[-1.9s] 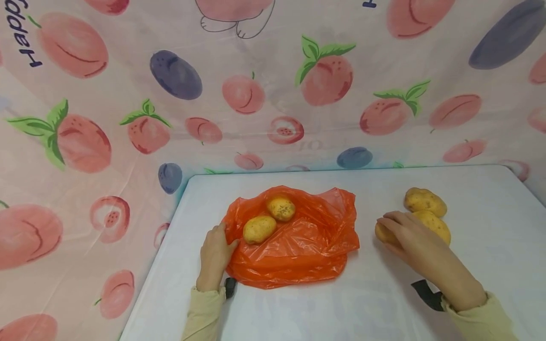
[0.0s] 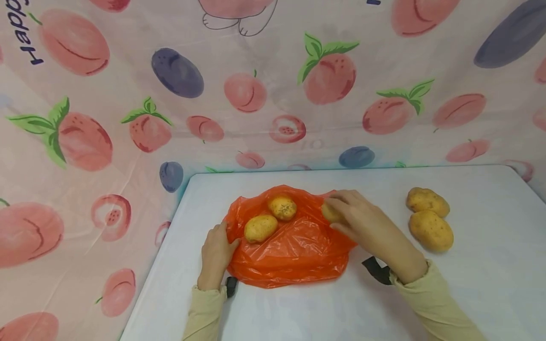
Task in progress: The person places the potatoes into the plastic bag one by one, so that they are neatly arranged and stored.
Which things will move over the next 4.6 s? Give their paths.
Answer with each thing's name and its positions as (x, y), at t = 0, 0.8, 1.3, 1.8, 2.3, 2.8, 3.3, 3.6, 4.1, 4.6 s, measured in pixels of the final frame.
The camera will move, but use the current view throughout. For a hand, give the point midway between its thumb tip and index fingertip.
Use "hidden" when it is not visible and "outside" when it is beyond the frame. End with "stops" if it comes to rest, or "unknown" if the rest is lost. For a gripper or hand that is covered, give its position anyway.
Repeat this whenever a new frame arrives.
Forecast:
yellow potato: (335, 212) (314, 217) (308, 221) (308, 221) (309, 221) stops
right hand: (328, 215) (306, 222) (300, 227) (299, 226) (299, 225) (299, 224) (308, 222) (315, 223) (329, 220) (347, 218)

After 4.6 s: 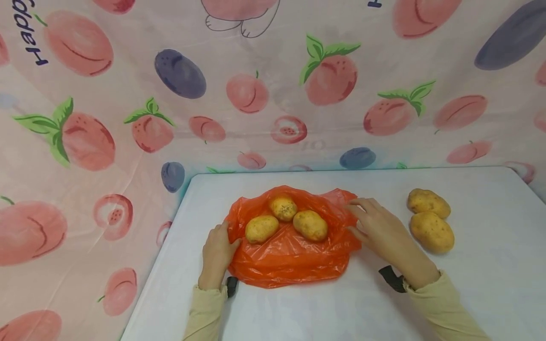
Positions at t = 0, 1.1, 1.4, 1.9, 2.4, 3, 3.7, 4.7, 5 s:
yellow potato: (433, 232) (433, 232) (433, 232) (430, 231) (434, 234) (441, 236) (433, 233) (401, 214) (388, 211)
right hand: (348, 219) (394, 220) (406, 220) (411, 225) (420, 230) (426, 235) (418, 229) (390, 214) (379, 210)

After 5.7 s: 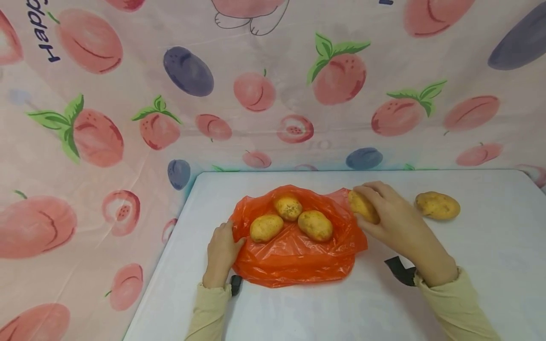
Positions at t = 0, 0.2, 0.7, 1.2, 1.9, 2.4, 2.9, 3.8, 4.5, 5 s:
yellow potato: (365, 207) (355, 209) (331, 215) (311, 217) (293, 225) (285, 234) (283, 240) (276, 250) (284, 254) (290, 256)
right hand: (357, 205) (346, 207) (324, 212) (303, 215) (286, 225) (279, 235) (277, 240) (273, 242) (280, 238) (296, 233)

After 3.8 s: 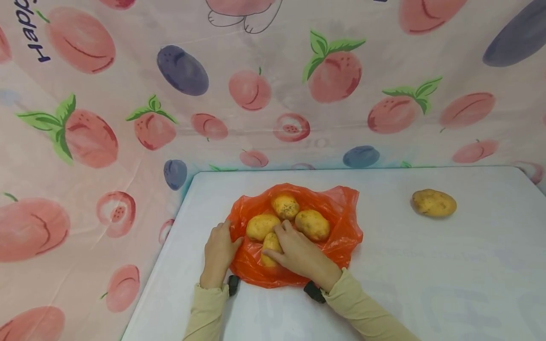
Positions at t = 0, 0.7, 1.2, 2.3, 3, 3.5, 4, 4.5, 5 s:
yellow potato: (273, 249) (281, 254) (287, 256) stops
right hand: (270, 242) (277, 238) (293, 232) (343, 209) (374, 202) (388, 202) (405, 201) (417, 203) (420, 199)

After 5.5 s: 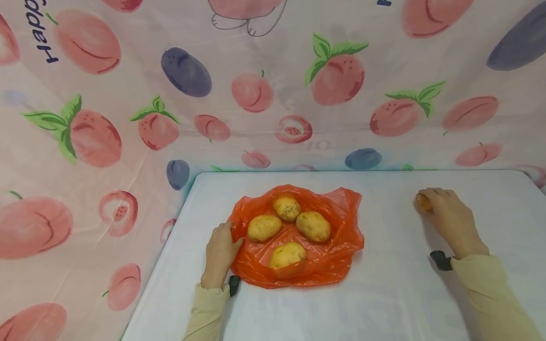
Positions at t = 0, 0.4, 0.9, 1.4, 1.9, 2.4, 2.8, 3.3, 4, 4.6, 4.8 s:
yellow potato: (436, 205) (434, 205) (415, 202) (397, 201) (381, 196) (357, 193) (337, 195) (312, 205) (295, 219) (292, 226) (292, 228)
right hand: (423, 203) (421, 203) (404, 202) (387, 200) (373, 195) (353, 191) (333, 195) (308, 204) (290, 217) (286, 223) (286, 225)

